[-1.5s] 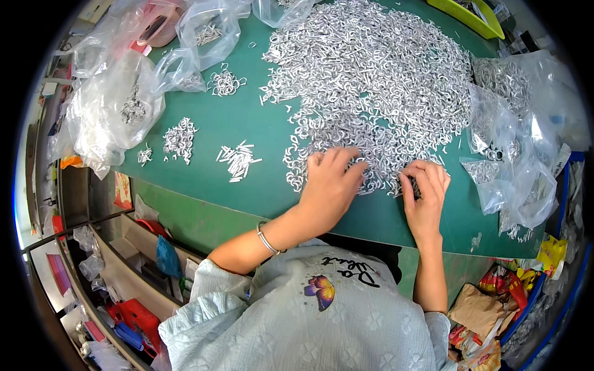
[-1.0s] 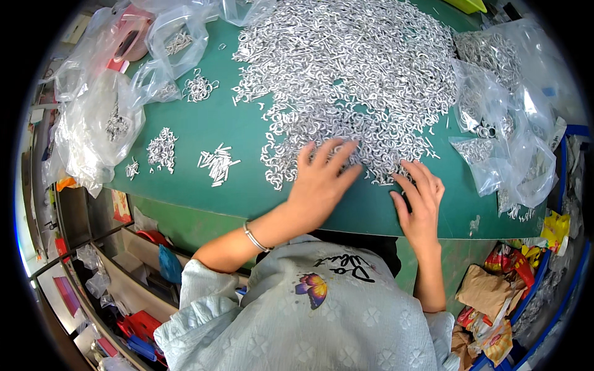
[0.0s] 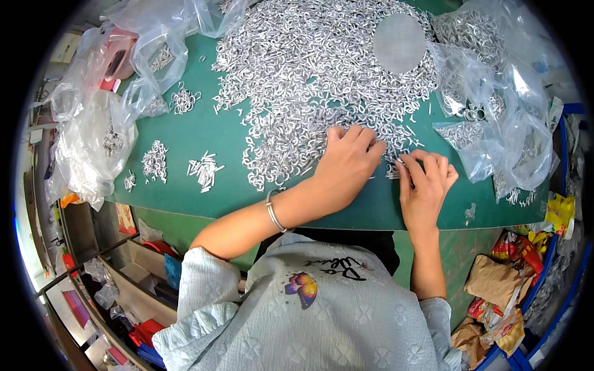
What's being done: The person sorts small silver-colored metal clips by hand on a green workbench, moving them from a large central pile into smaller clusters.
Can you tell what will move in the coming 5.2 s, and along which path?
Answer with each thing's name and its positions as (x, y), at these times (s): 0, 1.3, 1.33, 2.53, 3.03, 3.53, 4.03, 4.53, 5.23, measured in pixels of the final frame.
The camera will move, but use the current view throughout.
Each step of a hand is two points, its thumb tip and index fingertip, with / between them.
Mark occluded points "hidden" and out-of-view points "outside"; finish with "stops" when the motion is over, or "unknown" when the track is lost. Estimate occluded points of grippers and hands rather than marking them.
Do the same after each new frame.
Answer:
left hand: (372, 163)/(382, 148) (342, 177)/(350, 156) (342, 172)/(349, 148) (335, 178)/(345, 164) (359, 197)/(365, 186) (354, 194)/(363, 181) (355, 211)/(361, 192) (316, 190)/(314, 177) (315, 186)/(322, 173)
right hand: (397, 165)/(402, 158) (381, 153)/(381, 134) (378, 156)/(378, 133) (414, 140)/(418, 134) (419, 162)/(423, 160) (383, 190)/(386, 183) (375, 190)/(377, 181) (388, 167)/(394, 161) (355, 170)/(355, 161)

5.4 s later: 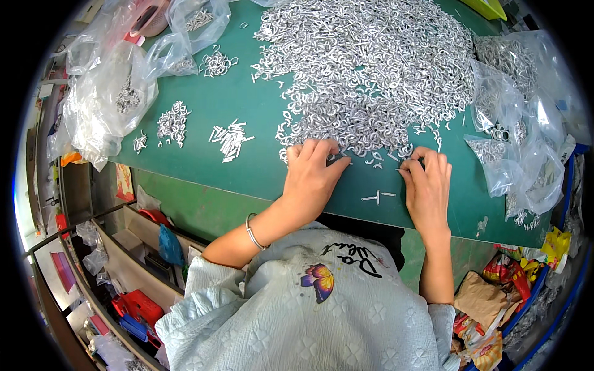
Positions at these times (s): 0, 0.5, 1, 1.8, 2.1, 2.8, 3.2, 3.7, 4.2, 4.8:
small silver metal clip: hidden hidden hidden hidden hidden (425, 148) (449, 178) (440, 205) (510, 232) hidden
left hand: (339, 169)/(347, 159) (367, 197)/(376, 188) (381, 201)/(392, 183) (383, 133)/(399, 122) (386, 167)/(402, 151) (384, 185)/(405, 174) (400, 182)/(416, 167) (434, 208)/(437, 205) (405, 193)/(410, 186) (390, 164)/(399, 151)
right hand: (402, 171)/(406, 164) (394, 187)/(396, 181) (417, 183)/(418, 180) (447, 173)/(451, 173) (415, 192)/(417, 188) (428, 150)/(433, 149) (448, 182)/(450, 172) (437, 212)/(443, 203) (508, 238)/(508, 237) (522, 231)/(524, 231)

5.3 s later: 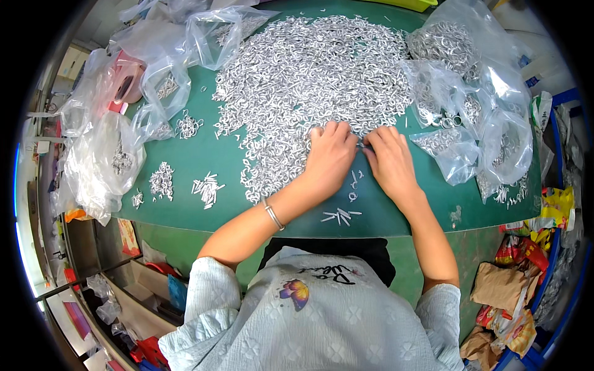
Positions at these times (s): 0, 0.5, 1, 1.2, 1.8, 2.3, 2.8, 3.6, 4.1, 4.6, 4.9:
left hand: (352, 151)/(353, 143) (349, 159)/(357, 151) (336, 180)/(338, 176) (335, 206)/(338, 199) (350, 232)/(362, 219) (339, 235)/(347, 219) (311, 185)/(313, 172) (304, 195)/(308, 176) (307, 201)/(312, 189) (316, 187)/(321, 171) (318, 218)/(328, 202)
right hand: (370, 149)/(371, 144) (384, 156)/(386, 152) (377, 178)/(379, 177) (375, 191)/(378, 190) (358, 194)/(357, 187) (337, 185)/(334, 174) (334, 181)/(333, 170) (334, 206)/(333, 200) (349, 177)/(348, 169) (350, 168)/(348, 159) (335, 172)/(328, 160)

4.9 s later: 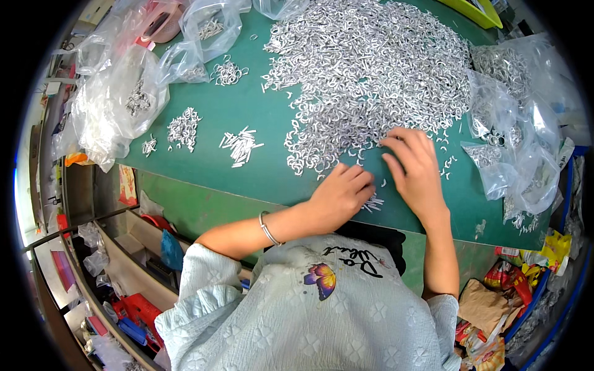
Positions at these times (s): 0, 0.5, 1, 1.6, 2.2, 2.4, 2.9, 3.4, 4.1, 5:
left hand: (356, 199)/(371, 186) (370, 216)/(380, 199) (352, 160)/(358, 142) (349, 180)/(370, 161) (353, 163)/(366, 146) (368, 156)/(386, 139) (373, 163)/(383, 151) (380, 156)/(390, 147) (371, 194)/(379, 189) (362, 216)/(367, 201)
right hand: (388, 157)/(386, 143) (365, 170)/(353, 153) (401, 161)/(401, 145) (400, 175)/(402, 159) (405, 157)/(407, 151) (399, 152)/(402, 146) (408, 167)/(412, 162) (408, 173)/(410, 168) (398, 176)/(401, 172) (395, 203)/(395, 189)

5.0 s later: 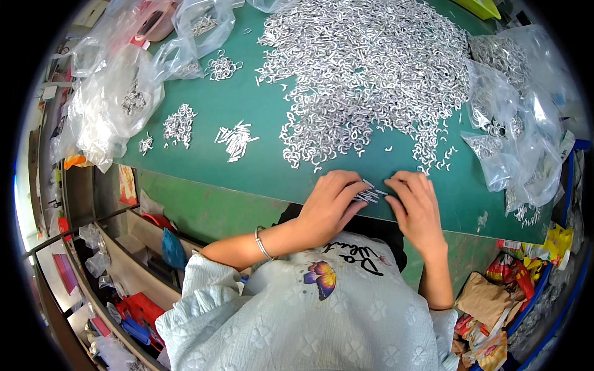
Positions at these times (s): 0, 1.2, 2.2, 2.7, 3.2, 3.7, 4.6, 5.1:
small bunch of straight silver pins: (368, 194) hidden (242, 136) hidden hidden hidden hidden hidden
left hand: (361, 209)/(366, 193) (344, 191)/(371, 206) (236, 122)/(245, 123) (315, 153)/(313, 133) (309, 137)/(311, 130) (338, 186)/(341, 178) (324, 142)/(327, 130) (332, 141)/(333, 133)
right hand: (395, 196)/(394, 181) (349, 242)/(340, 219) (359, 225)/(350, 217) (343, 158)/(336, 136) (351, 150)/(349, 138) (348, 145)/(351, 138) (368, 164)/(369, 153) (362, 138)/(367, 132)

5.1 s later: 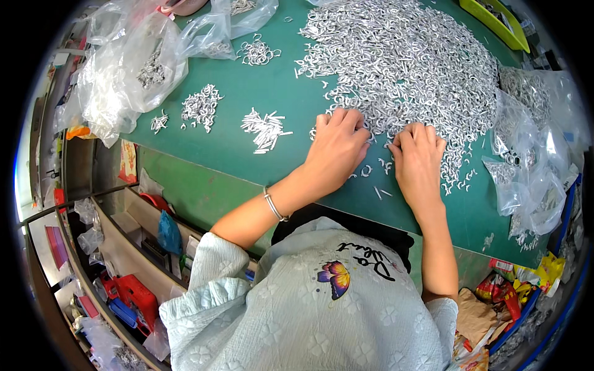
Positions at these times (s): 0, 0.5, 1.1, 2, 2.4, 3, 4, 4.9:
left hand: (363, 147)/(366, 139) (375, 200)/(383, 194) (363, 147)/(368, 137) (357, 144)/(363, 136) (371, 152)/(373, 146) (364, 188)/(373, 180) outside (338, 162)/(344, 144)
right hand: (391, 147)/(398, 142) (414, 172)/(417, 166) (408, 169)/(413, 164) (407, 149)/(410, 145) (410, 158)/(414, 157) (399, 190)/(402, 183) (398, 191)/(399, 188) (376, 146)/(379, 143)

